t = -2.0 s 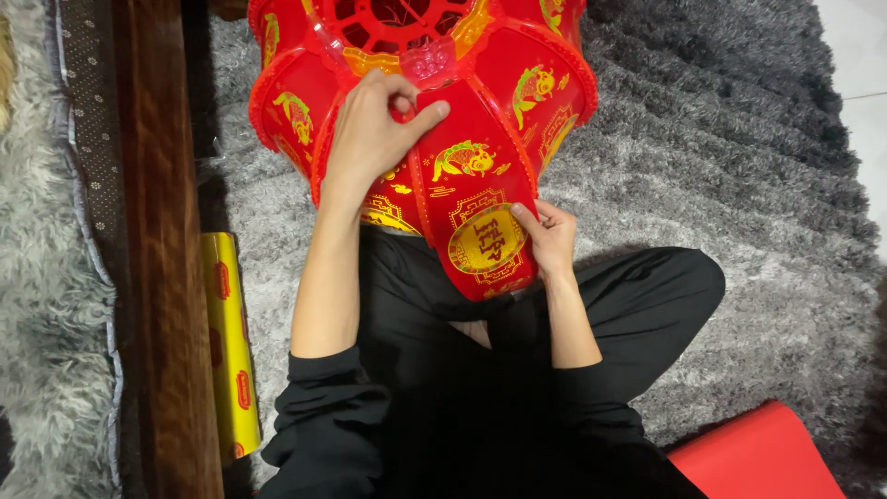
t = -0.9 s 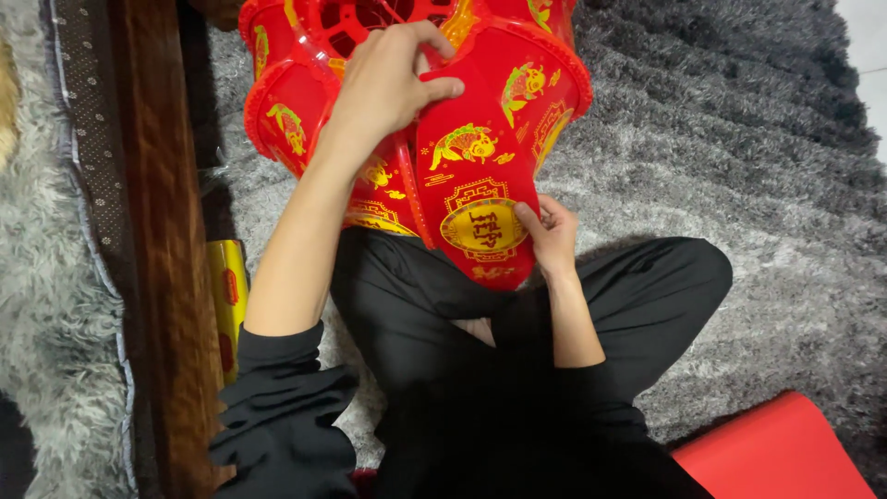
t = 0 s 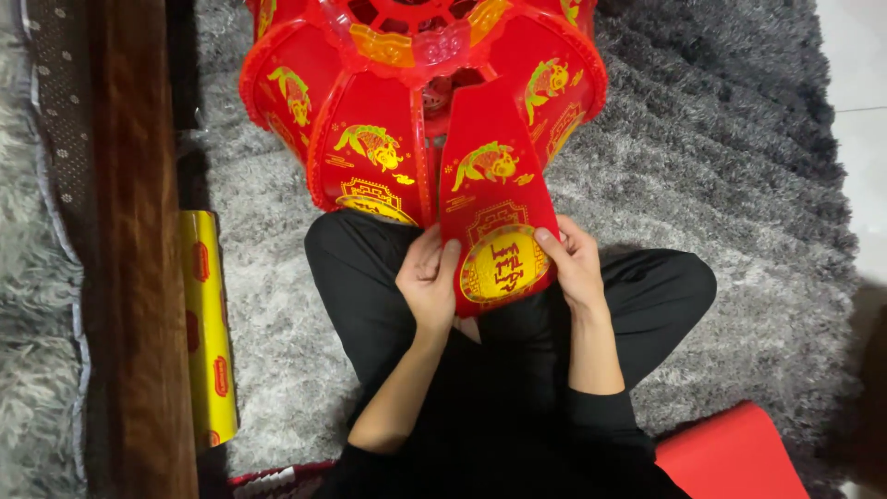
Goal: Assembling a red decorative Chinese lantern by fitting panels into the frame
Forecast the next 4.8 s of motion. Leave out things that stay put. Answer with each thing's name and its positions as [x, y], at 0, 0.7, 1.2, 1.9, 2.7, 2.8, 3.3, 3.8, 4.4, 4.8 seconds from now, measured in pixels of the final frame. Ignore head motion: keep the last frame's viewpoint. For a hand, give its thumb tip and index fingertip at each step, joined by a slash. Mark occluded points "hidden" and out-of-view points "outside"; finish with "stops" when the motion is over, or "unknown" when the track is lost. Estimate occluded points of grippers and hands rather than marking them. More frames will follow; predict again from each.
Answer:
left hand: [454, 247]/[440, 229] [449, 235]/[466, 246] [449, 233]/[468, 243] [444, 235]/[465, 248] stops
right hand: [542, 233]/[538, 224] [540, 227]/[540, 215] [541, 221]/[538, 212] [537, 222]/[532, 215] [540, 198]/[530, 202] stops

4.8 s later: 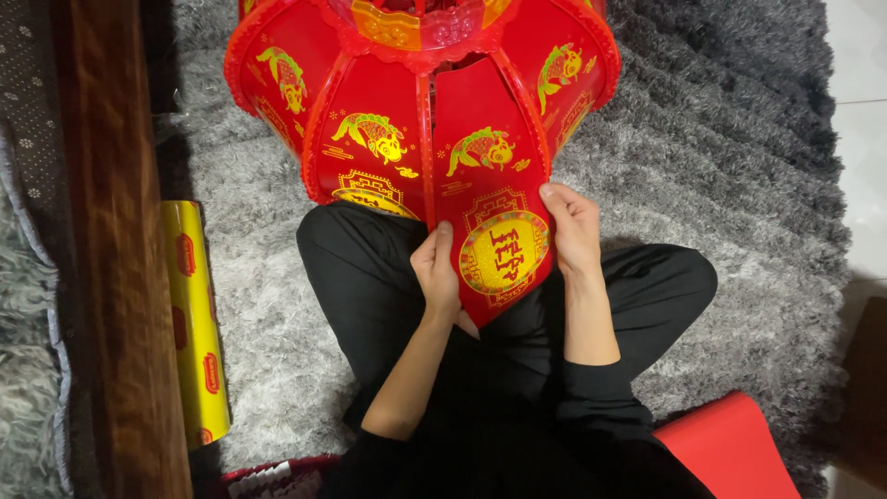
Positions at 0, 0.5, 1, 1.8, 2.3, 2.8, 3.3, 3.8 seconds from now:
left hand: [443, 225]/[463, 242] [444, 221]/[463, 241] [445, 218]/[463, 238] [444, 221]/[463, 237] [447, 223]/[466, 232] [448, 222]/[465, 222] [448, 223]/[452, 214] [447, 212]/[434, 216]

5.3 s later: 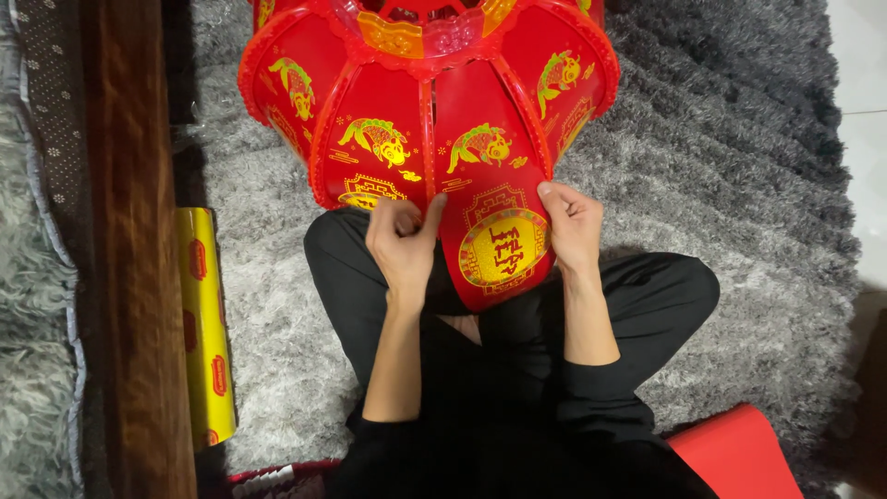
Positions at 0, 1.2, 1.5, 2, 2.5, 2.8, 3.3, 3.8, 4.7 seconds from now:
large red Chinese lantern frame: [425, 75] [427, 77] [429, 78] [430, 81] [429, 84] [431, 81] [434, 79] [452, 81] [449, 78]
left hand: [442, 199]/[418, 218] [433, 184]/[441, 155] [436, 186]/[439, 162] [438, 186]/[439, 167] [438, 192]/[433, 153] [444, 192]/[433, 149] [444, 185]/[437, 144] [447, 182]/[437, 137] [444, 182]/[440, 136]
right hand: [545, 189]/[537, 191] [546, 192]/[536, 186] [547, 195]/[538, 188] [529, 199]/[535, 186] [531, 194]/[537, 183] stops

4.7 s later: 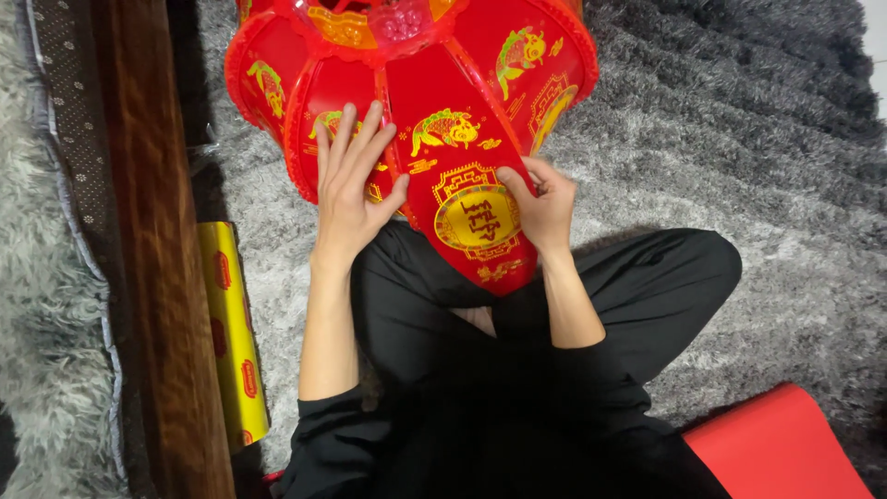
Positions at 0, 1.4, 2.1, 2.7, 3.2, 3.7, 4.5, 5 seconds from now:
red panel with gold fish and medallion: [462, 166] [501, 211] [712, 79] [802, 99] [810, 23] [598, 21] [485, 97] [480, 134]
large red Chinese lantern frame: [407, 69] [407, 62] [390, 70] [426, 101] [435, 86] [441, 86] [412, 68] [412, 68]
left hand: [410, 171]/[396, 125] [525, 110]/[539, 102] outside [329, 34]/outside [356, 18]/outside [350, 58]/outside [356, 196]/[352, 149] [398, 169]/[395, 175]
right hand: [499, 172]/[505, 160] [549, 204]/[542, 197] [779, 118]/[766, 108] outside outside outside [423, 35]/[498, 6] [608, 122]/[613, 59]

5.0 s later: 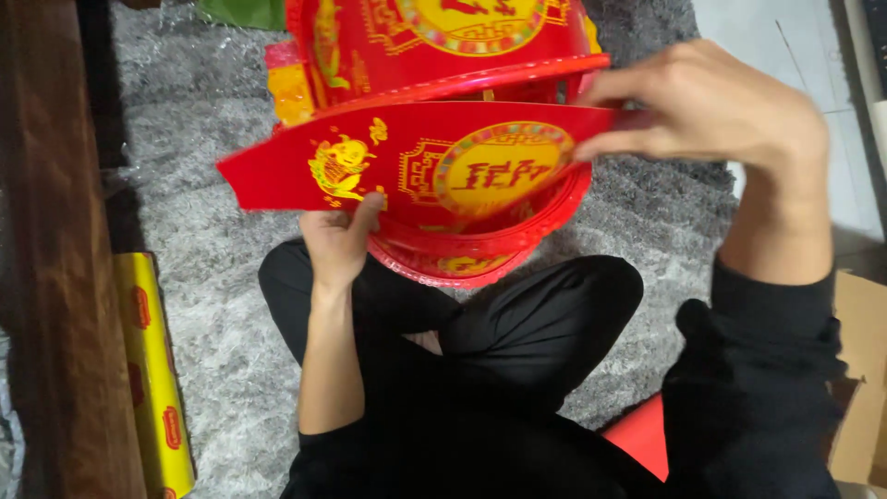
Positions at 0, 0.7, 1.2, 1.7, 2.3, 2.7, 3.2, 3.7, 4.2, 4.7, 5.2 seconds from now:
left hand: [372, 198]/[368, 204] [359, 218]/[355, 201] [364, 227]/[362, 209] [359, 225]/[354, 199] [388, 242]/[364, 198] [395, 242]/[373, 196] [393, 241]/[376, 205] [389, 238]/[377, 206] [390, 238]/[377, 209] [395, 240]/[375, 198] [392, 233]/[369, 192]
right hand: [585, 158]/[584, 111] [622, 126]/[609, 104] [617, 125]/[595, 97] [612, 127]/[595, 101] [611, 122]/[590, 95] [608, 123]/[585, 100] [609, 116]/[586, 94] [607, 117]/[592, 97] [604, 120]/[589, 100] [601, 132]/[574, 92] [531, 118]/[526, 74]

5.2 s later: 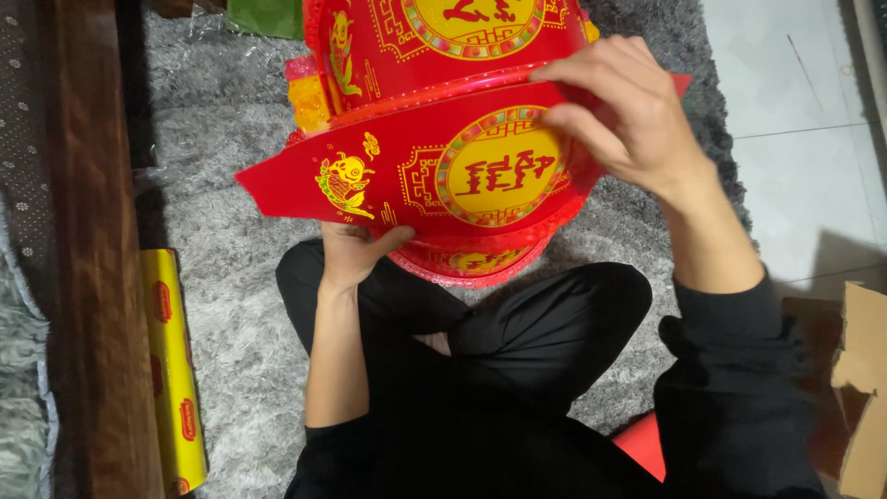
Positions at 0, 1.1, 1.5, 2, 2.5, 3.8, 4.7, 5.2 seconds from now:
red panel with gold fish and medallion: [471, 164] [478, 157] [473, 151] [473, 155] [483, 232] [486, 194] [463, 161] [527, 159]
large red Chinese lantern frame: [455, 101] [467, 94] [464, 91] [461, 93] [472, 104] [466, 87] [470, 92] [472, 80]
left hand: [403, 231]/[382, 191] [470, 78]/[467, 102] [463, 59]/[453, 94] [460, 73]/[455, 78] [432, 112]/[425, 102] [408, 75]/[431, 39] [347, 156]/[380, 72] [380, 176]/[402, 149]
right hand: [541, 120]/[537, 78] [562, 79]/[562, 58] [557, 75]/[565, 66] [537, 98]/[543, 76] [531, 147]/[532, 142] [555, 267]/[544, 147] [520, 229]/[514, 109] [576, 236]/[591, 120]

